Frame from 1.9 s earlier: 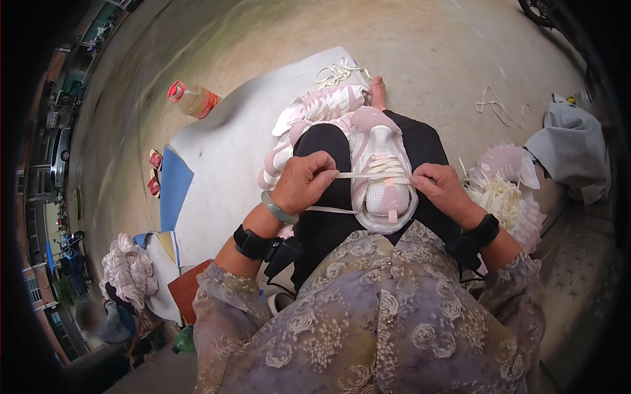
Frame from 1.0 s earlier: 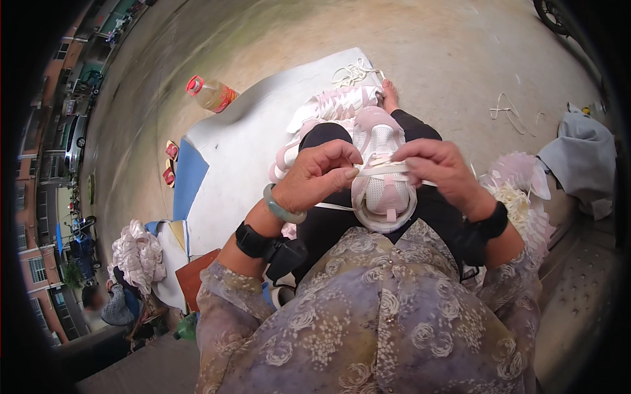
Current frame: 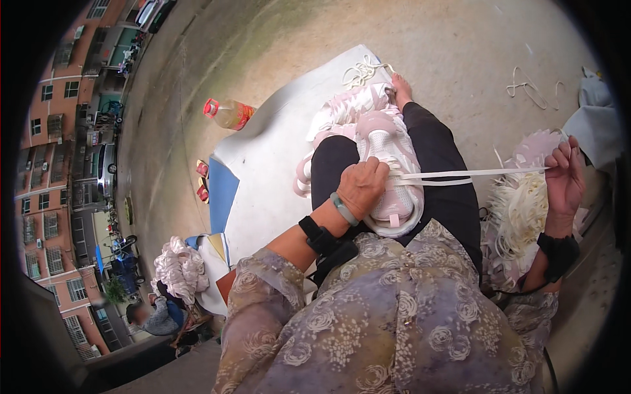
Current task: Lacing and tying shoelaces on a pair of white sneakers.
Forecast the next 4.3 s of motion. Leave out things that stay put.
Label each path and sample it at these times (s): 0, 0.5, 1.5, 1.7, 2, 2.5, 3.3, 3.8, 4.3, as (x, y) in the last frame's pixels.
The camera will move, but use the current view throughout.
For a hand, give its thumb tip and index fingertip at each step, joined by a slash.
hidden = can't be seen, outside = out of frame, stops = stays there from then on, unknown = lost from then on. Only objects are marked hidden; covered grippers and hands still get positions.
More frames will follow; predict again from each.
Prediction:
white shoelace: (400, 176) (405, 176) (389, 179) (386, 174) (388, 171) (390, 169) (393, 170) (396, 168) (392, 180)
left hand: (381, 175)/(380, 173) (392, 175)/(388, 173) (370, 196)/(373, 189) (373, 203)/(377, 190) (380, 207)/(385, 190) (382, 197)/(388, 185) (384, 194)/(387, 184) (388, 190)/(389, 185) (278, 201)/(277, 196)
right hand: (574, 155)/(568, 135) (585, 139)/(578, 122) (426, 180)/(423, 178) (409, 188)/(408, 183) (413, 192)/(409, 184) (412, 187)/(409, 178) (404, 187)/(407, 182) (409, 193)/(410, 184) (420, 178)/(420, 171)

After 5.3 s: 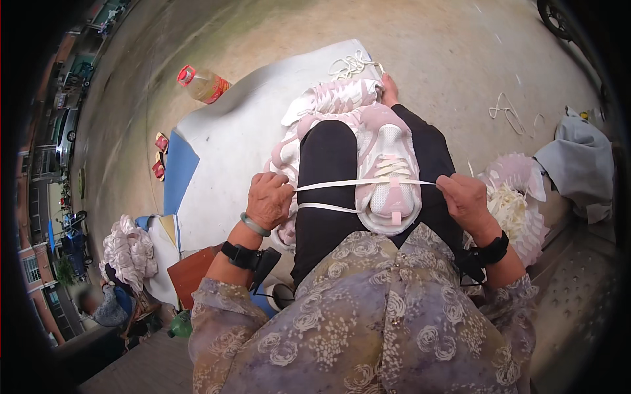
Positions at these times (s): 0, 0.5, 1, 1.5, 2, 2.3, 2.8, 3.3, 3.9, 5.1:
left hand: (291, 194)/(290, 193) (239, 178)/(239, 177) (240, 170)/(243, 178) (361, 173)/(360, 182) (349, 164)/(349, 175) (353, 168)/(354, 177) (358, 176)/(357, 181) (355, 180)/(353, 187) (358, 176)/(357, 184) (375, 195)/(363, 183)
right hand: (443, 189)/(442, 185) (482, 188)/(481, 183) (530, 176)/(527, 181) (426, 192)/(422, 199) (429, 177)/(428, 184) (426, 172)/(426, 176) (419, 183)/(418, 181) (417, 176)/(422, 172) (411, 181)/(415, 171) (398, 191)/(401, 187)

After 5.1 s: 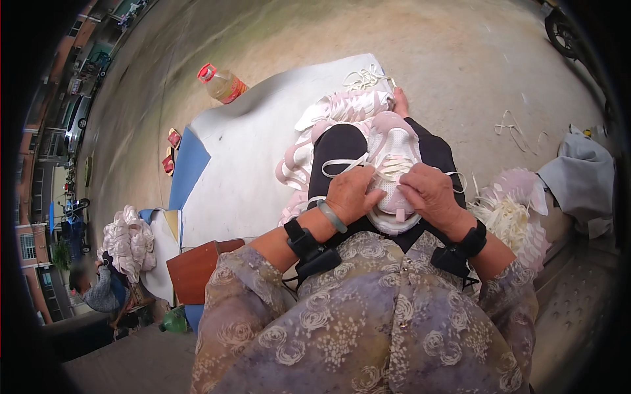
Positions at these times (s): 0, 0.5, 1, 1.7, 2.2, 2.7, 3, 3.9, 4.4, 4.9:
white shoelace: (395, 169) (382, 170) (398, 177) (395, 175) (398, 174) (396, 175) (397, 175) (394, 178) (401, 179) (400, 170)
left hand: (383, 193)/(372, 181) (373, 187)/(375, 185) (376, 188)/(376, 179) (366, 165)/(371, 159) (372, 157)/(372, 172) (376, 159)/(373, 169) (374, 168)/(371, 169) (369, 188)/(364, 180) (392, 191)/(394, 187) (403, 192)/(403, 188)
right hand: (405, 189)/(408, 184) (382, 189)/(386, 186) (467, 224)/(475, 226) (475, 229)/(480, 230) (488, 227)/(493, 227) (493, 245)/(497, 243) (445, 208)/(448, 197) (442, 194)/(435, 185) (417, 210)/(424, 183) (416, 203)/(426, 186)

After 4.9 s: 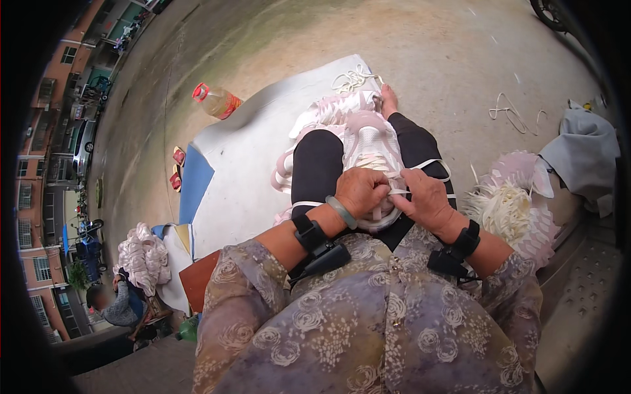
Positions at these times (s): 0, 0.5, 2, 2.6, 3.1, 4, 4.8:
left hand: (383, 188)/(383, 184) (387, 182)/(385, 177) (269, 234)/(264, 234) (237, 217)/(233, 219) (346, 207)/(347, 186) (349, 204)/(354, 185) (348, 201)/(340, 199)
right hand: (396, 197)/(404, 178) (398, 185)/(395, 174) (400, 196)/(409, 186) (401, 197)/(409, 186) (400, 179)/(400, 174) (392, 171)/(397, 173) (392, 196)/(399, 173)

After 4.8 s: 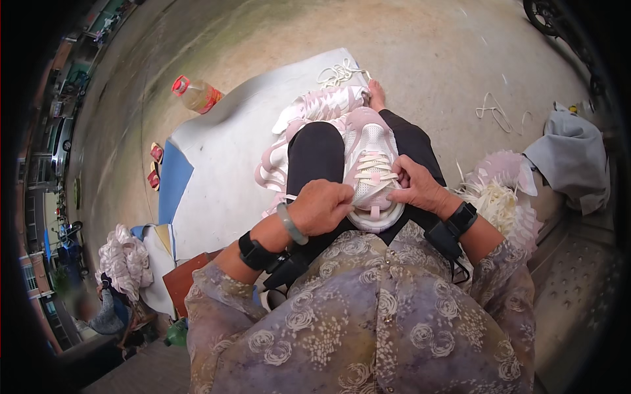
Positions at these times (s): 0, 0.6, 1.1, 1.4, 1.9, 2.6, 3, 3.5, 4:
left hand: (347, 205)/(339, 203) (321, 186)/(319, 189) (316, 196)/(317, 187) (273, 196)/(271, 195) (273, 199)/(274, 215) (337, 165)/(337, 179) (343, 172)/(345, 177) (342, 181)/(342, 182) (341, 179)/(342, 181)
right hand: (389, 198)/(397, 175) (408, 189)/(414, 184) (423, 193)/(425, 184) (465, 202)/(466, 198) (467, 195)/(464, 203) (420, 168)/(416, 164) (400, 178)/(398, 175) (403, 182)/(406, 183) (400, 189)/(406, 187)

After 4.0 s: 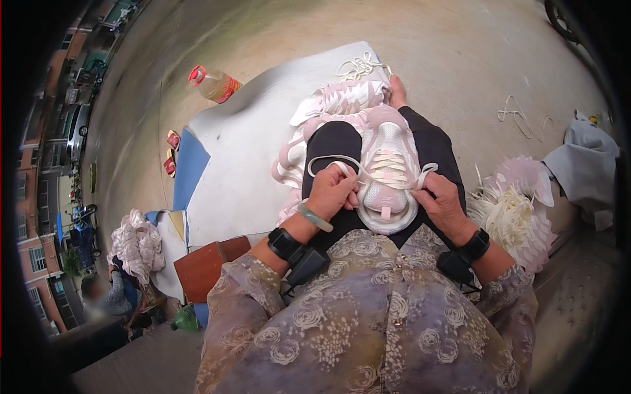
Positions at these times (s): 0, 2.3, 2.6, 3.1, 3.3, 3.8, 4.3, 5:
left hand: (355, 177)/(356, 179) (366, 187)/(367, 179) (366, 190)/(368, 178) (399, 195)/(396, 191) (399, 196)/(397, 191) (400, 197)/(397, 193) (380, 203)/(376, 203) (308, 217)/(307, 222)
right hand: (415, 191)/(421, 189) (382, 193)/(385, 191) (441, 214)/(445, 213) (416, 207)/(417, 186) (413, 209)/(413, 189) (416, 204)/(413, 189) (415, 205)/(417, 172) (417, 206)/(420, 174)

